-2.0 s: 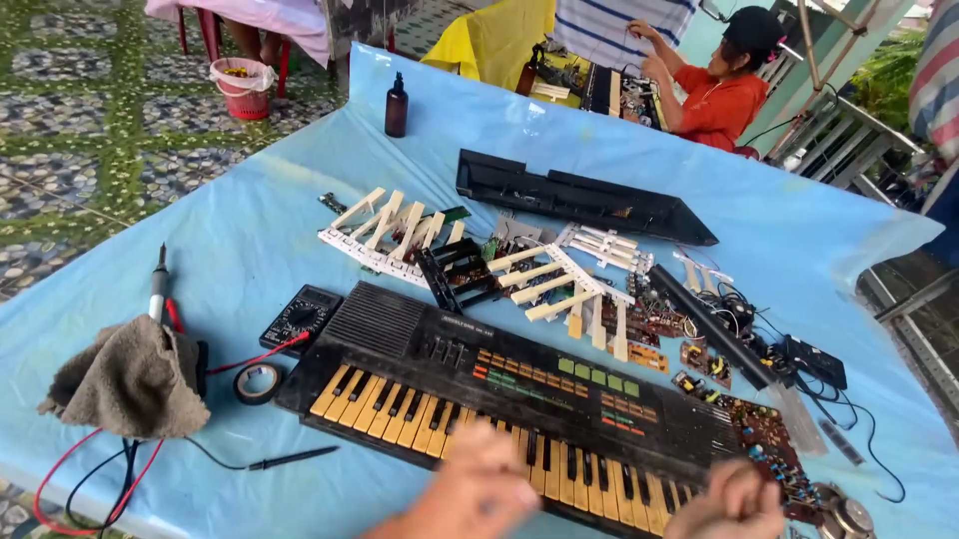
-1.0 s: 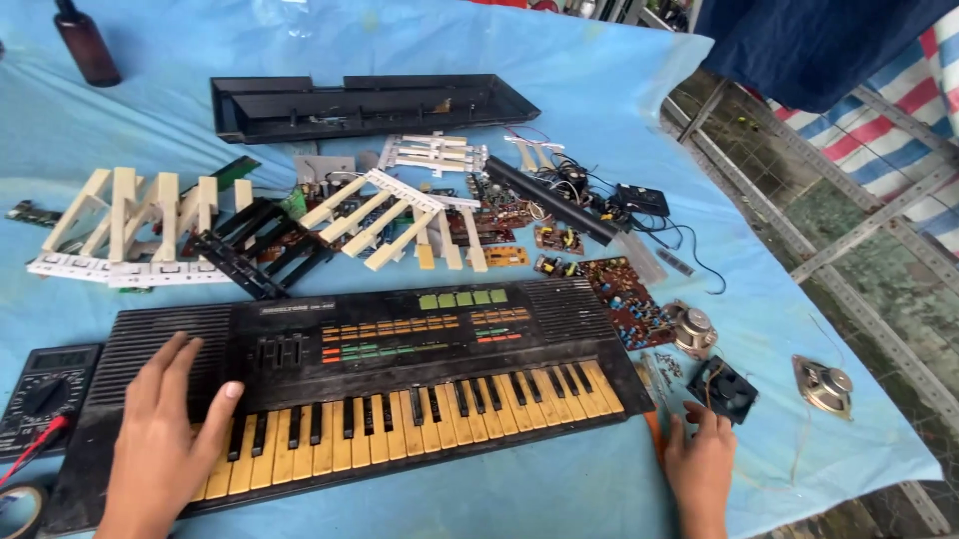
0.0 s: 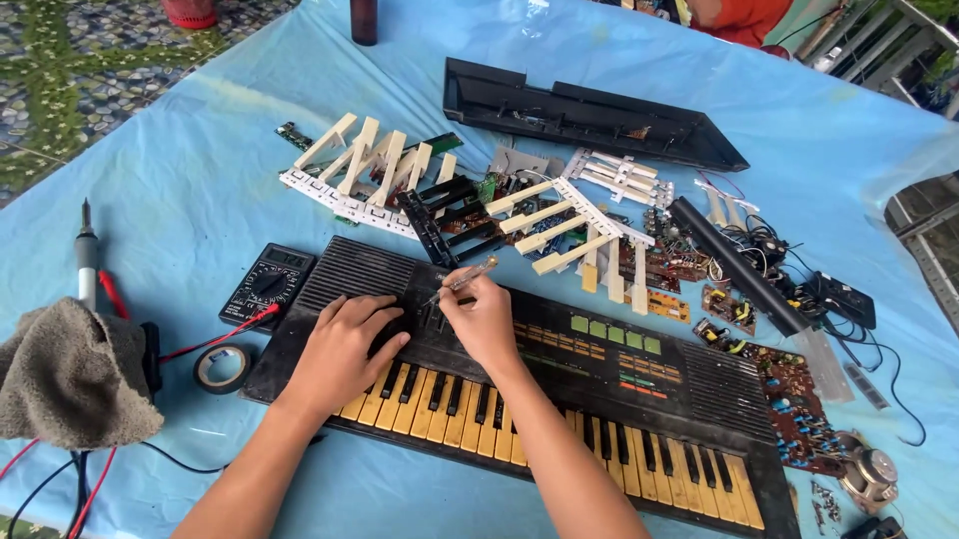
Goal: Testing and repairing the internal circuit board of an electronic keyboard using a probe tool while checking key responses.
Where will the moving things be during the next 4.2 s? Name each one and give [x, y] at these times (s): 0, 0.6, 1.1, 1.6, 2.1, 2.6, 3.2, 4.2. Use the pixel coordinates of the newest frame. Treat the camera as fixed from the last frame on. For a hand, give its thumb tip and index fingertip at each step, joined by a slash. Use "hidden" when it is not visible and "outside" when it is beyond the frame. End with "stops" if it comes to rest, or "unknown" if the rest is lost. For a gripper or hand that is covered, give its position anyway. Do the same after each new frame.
clear-handled tester screwdriver: [458, 281] [426, 285] [409, 290] [419, 292] [436, 269] [460, 269] [439, 281] [443, 285]
right hand: [447, 290]/[447, 278] [413, 304]/[416, 303] [412, 308]/[409, 304] [417, 302]/[415, 298] [426, 291]/[424, 289] [448, 283]/[443, 278] [436, 298]/[433, 291] [435, 307]/[435, 301]

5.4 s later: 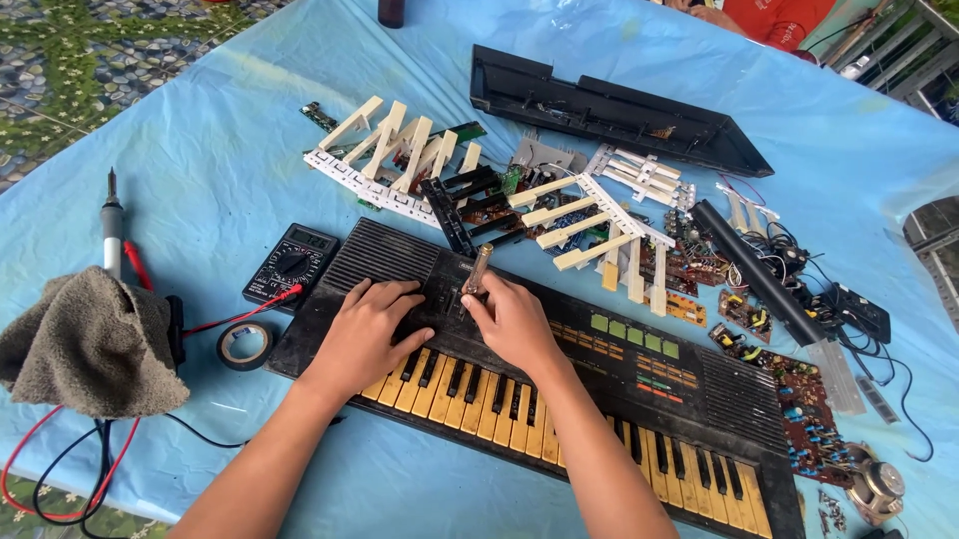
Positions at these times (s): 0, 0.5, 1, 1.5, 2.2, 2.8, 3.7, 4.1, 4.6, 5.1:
clear-handled tester screwdriver: [475, 275] [531, 253] [504, 276] [553, 270] outside outside outside [609, 537] stops
left hand: [428, 333]/[421, 304] [427, 332]/[420, 303] [429, 333]/[420, 303] [429, 335]/[423, 304] [479, 486]/[482, 401] [451, 439]/[430, 407] [460, 469]/[466, 420] [460, 473]/[466, 425] [469, 496]/[483, 434] [473, 491]/[482, 426]
right hand: [468, 298]/[472, 298] [508, 269]/[503, 266] [494, 294]/[490, 289] [511, 285]/[513, 297] [654, 518]/outside [673, 509]/[670, 494] [642, 527]/[622, 479] [617, 520]/[614, 479] [628, 533]/[625, 477] [631, 530]/[619, 488]

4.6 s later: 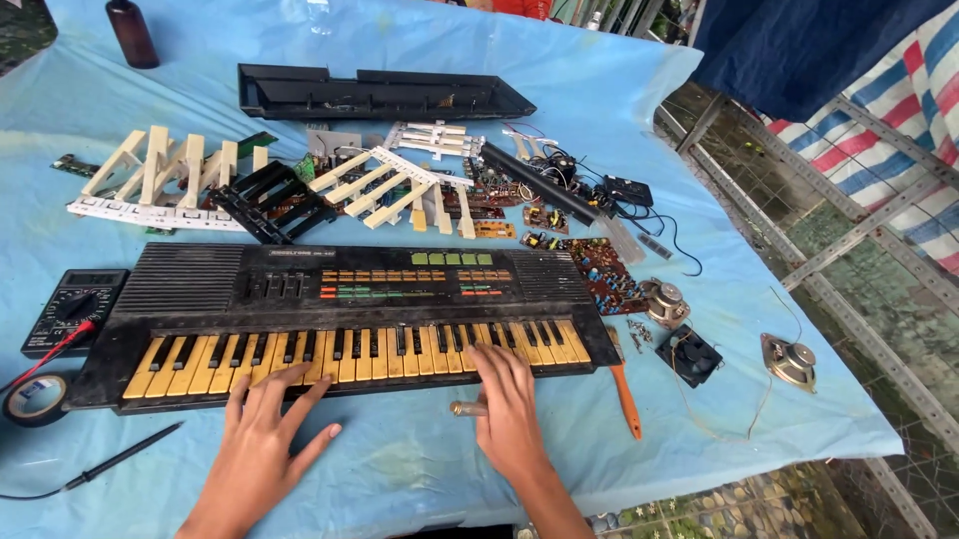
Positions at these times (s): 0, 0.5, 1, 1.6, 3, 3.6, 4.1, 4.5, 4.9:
clear-handled tester screwdriver: [470, 409] [471, 411] [512, 392] [531, 387] [522, 397] [505, 405] [490, 405] [480, 398] [474, 400]
left hand: [335, 429]/[327, 371] [338, 425]/[326, 366] [361, 428]/[341, 378] [411, 423]/[394, 373] [384, 423]/[345, 351] [376, 430]/[348, 356] [366, 433]/[344, 365] [373, 418]/[354, 362] [392, 421]/[370, 370]
right hand: [488, 403]/[462, 357] [488, 399]/[464, 370] [532, 388]/[516, 354] [550, 388]/[540, 360] [535, 396]/[525, 352] [520, 400]/[506, 356] [512, 399]/[494, 360] [502, 400]/[481, 352] [488, 390]/[467, 360]

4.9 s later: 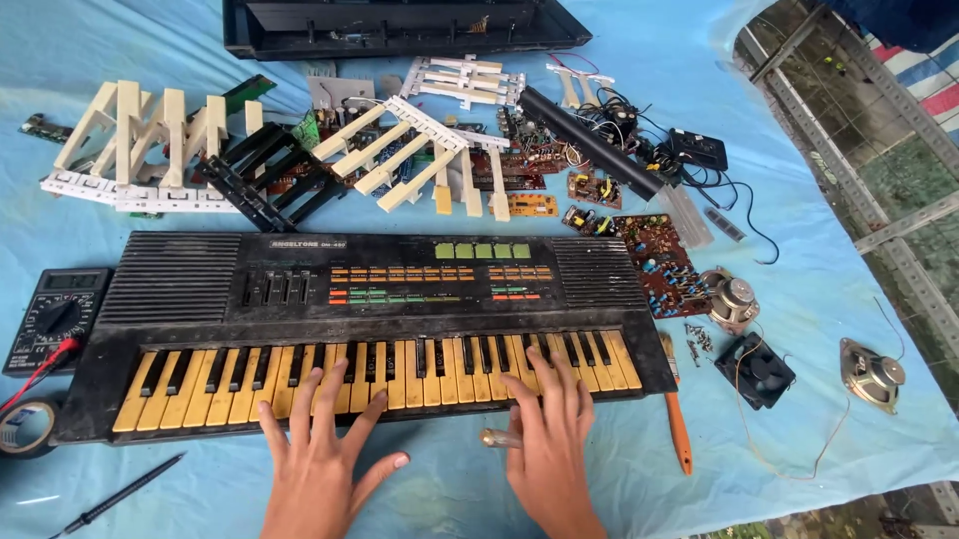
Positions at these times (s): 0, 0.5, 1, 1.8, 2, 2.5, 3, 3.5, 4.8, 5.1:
clear-handled tester screwdriver: [502, 439] [505, 436] [562, 429] [566, 421] [557, 417] [541, 435] [552, 428] [555, 430] [462, 462] [458, 465]
left hand: [407, 459]/[383, 398] [408, 455]/[376, 378] [395, 444]/[330, 359] [343, 413]/[301, 376] [336, 421]/[300, 402] [338, 427]/[291, 368] [336, 429]/[260, 358] [321, 425]/[278, 405] [360, 460]/[342, 406] [330, 441]/[285, 390]
right hand: [518, 424]/[495, 391] [541, 445]/[497, 393] [561, 411]/[585, 355] [579, 416]/[585, 367] [580, 428]/[564, 383] [561, 433]/[542, 395] [559, 425]/[560, 373] [555, 420]/[547, 389] [476, 439]/[449, 403] [473, 433]/[450, 403]

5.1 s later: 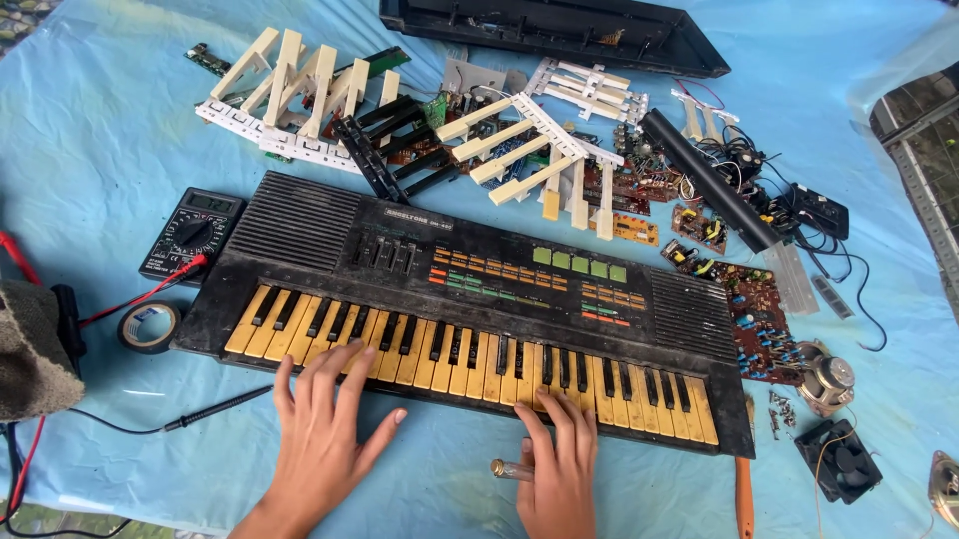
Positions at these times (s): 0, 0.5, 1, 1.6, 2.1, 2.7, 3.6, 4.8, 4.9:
clear-handled tester screwdriver: [514, 470] [536, 479] [541, 482] [545, 483] stops
left hand: [405, 412]/[378, 352] [405, 409]/[374, 359] [409, 411]/[365, 344] [421, 421]/[384, 351] [419, 417]/[379, 344] [417, 416]/[385, 346] [422, 420]/[388, 372] [421, 416]/[389, 360] [421, 417]/[391, 346]
right hand: [535, 442]/[517, 406] [545, 444]/[536, 411] [554, 446]/[542, 416] stops

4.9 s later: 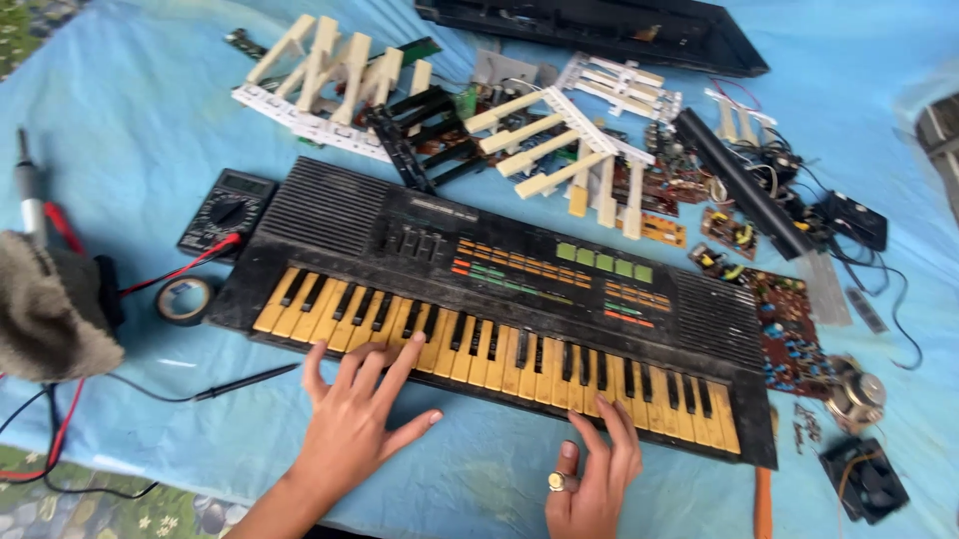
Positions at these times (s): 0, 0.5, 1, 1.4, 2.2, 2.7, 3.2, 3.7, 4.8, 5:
clear-handled tester screwdriver: [565, 482] [567, 482] [568, 483] [567, 483] [565, 482] [567, 483] [568, 481] [568, 482] [600, 444] [601, 446]
left hand: [440, 409]/[414, 337] [443, 412]/[409, 354] [440, 407]/[411, 364] [442, 410]/[407, 338] [440, 407]/[411, 363] [438, 413]/[390, 330] [442, 410]/[412, 360] [440, 420]/[396, 333] [423, 423]/[403, 368] [421, 413]/[399, 355]
right hand: [571, 446]/[565, 417] [573, 443]/[571, 416] [575, 445]/[572, 415] [574, 446]/[571, 415] [574, 446]/[569, 418] [573, 446]/[570, 417] [575, 445]/[570, 417] [584, 450]/[573, 418] [612, 457]/[607, 419] [610, 456]/[603, 417]

